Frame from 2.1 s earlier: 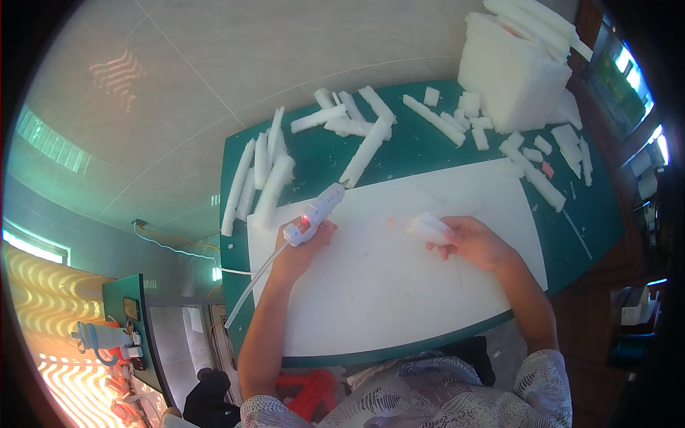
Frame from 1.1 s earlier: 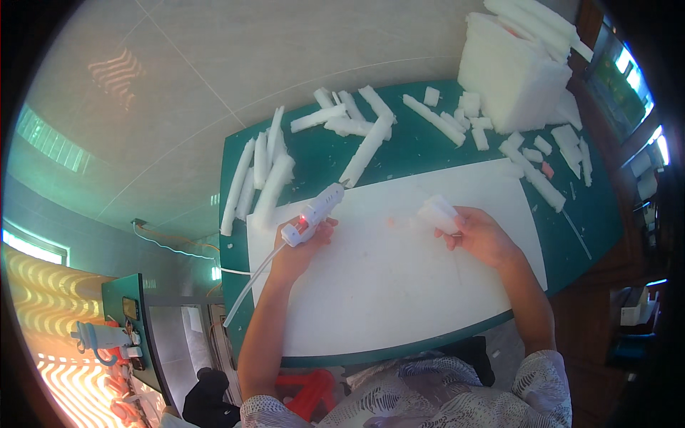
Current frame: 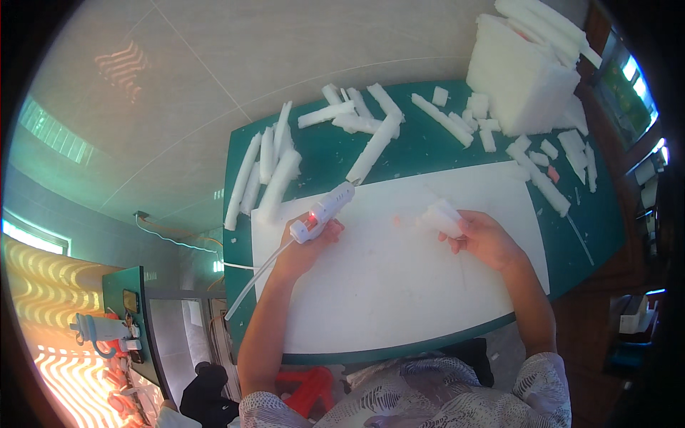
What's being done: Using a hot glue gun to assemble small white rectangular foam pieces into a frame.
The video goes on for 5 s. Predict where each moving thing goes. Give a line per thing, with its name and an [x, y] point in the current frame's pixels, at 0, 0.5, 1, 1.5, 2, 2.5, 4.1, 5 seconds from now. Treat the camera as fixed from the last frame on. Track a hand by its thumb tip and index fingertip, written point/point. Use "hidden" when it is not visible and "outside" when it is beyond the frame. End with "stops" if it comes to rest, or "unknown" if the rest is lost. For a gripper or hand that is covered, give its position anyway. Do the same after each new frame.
white hot glue gun: [323, 212] [323, 211] [322, 211] [323, 214] [342, 233] [342, 239] [350, 234] [350, 235]
short white foam strip: [447, 212] [448, 211] [447, 213] [458, 200] [457, 197] [454, 202] [466, 181] [477, 183]
short white foam strip: [441, 221] [441, 221] [440, 222] [452, 207] [448, 200] [446, 205] hidden [495, 215]
left hand: [337, 228]/[334, 227] [337, 231]/[333, 228] [336, 226]/[335, 226] [338, 231]/[336, 228] [350, 251]/[351, 242] [347, 257]/[343, 247] [357, 250]/[349, 241] [355, 251]/[349, 243]
right hand: [459, 219]/[438, 221] [460, 220]/[438, 222] [459, 219]/[436, 220] [469, 206]/[447, 208] [463, 207]/[449, 202] [457, 214]/[455, 198] [471, 195]/[477, 178] [508, 226]/[503, 202]

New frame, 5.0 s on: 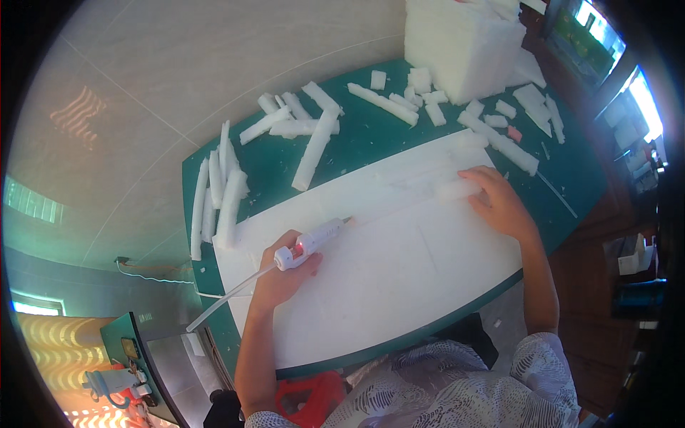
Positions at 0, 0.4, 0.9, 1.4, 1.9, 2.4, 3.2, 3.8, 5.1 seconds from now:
right hand: [474, 199]/[463, 175] [400, 220]/[387, 203] [390, 222]/[384, 207] [389, 223]/[377, 213] [388, 220]/[375, 212] stops

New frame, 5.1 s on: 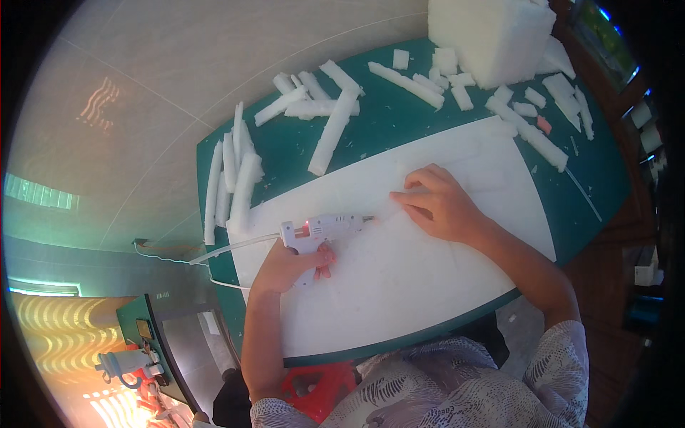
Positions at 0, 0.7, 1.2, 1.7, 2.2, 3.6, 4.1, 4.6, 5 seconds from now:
white hot glue gun: [322, 230] [323, 244] [322, 240] [320, 240] [321, 241] [318, 238] [322, 238] stops

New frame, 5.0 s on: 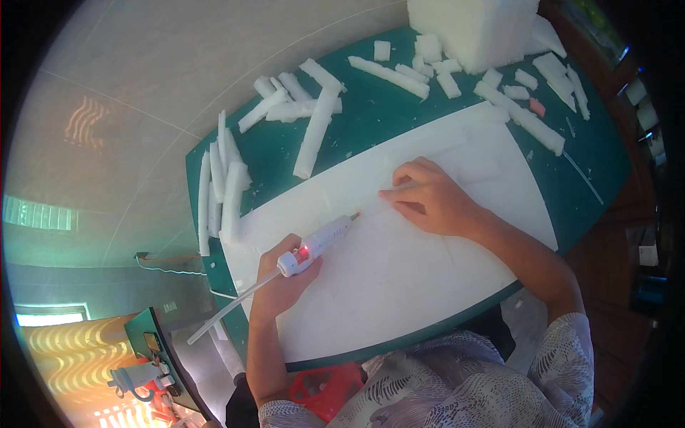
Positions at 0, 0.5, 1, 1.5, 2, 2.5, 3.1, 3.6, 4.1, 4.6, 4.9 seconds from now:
white hot glue gun: [316, 245] [315, 244] [314, 244] [304, 237] [316, 243] [318, 245] [318, 246] [318, 247] [319, 249] [317, 249] [311, 242]

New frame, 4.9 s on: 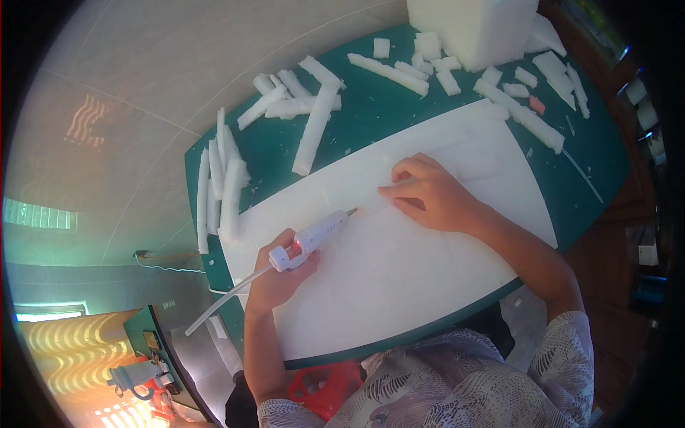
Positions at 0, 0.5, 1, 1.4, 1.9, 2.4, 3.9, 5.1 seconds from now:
white hot glue gun: [309, 240] [314, 242] [307, 241] [312, 242] [307, 237] [309, 234] [292, 231] [297, 222]
short white foam strip: [444, 138] [444, 138] [444, 138] [444, 138] [444, 138] [444, 138] [444, 138] [371, 190]
left hand: [317, 259]/[307, 252] [318, 258]/[309, 254] [315, 258]/[314, 248] [320, 258]/[314, 250] [316, 253]/[311, 247] [315, 250]/[310, 247] [304, 250]/[306, 233] [310, 239]/[310, 229]

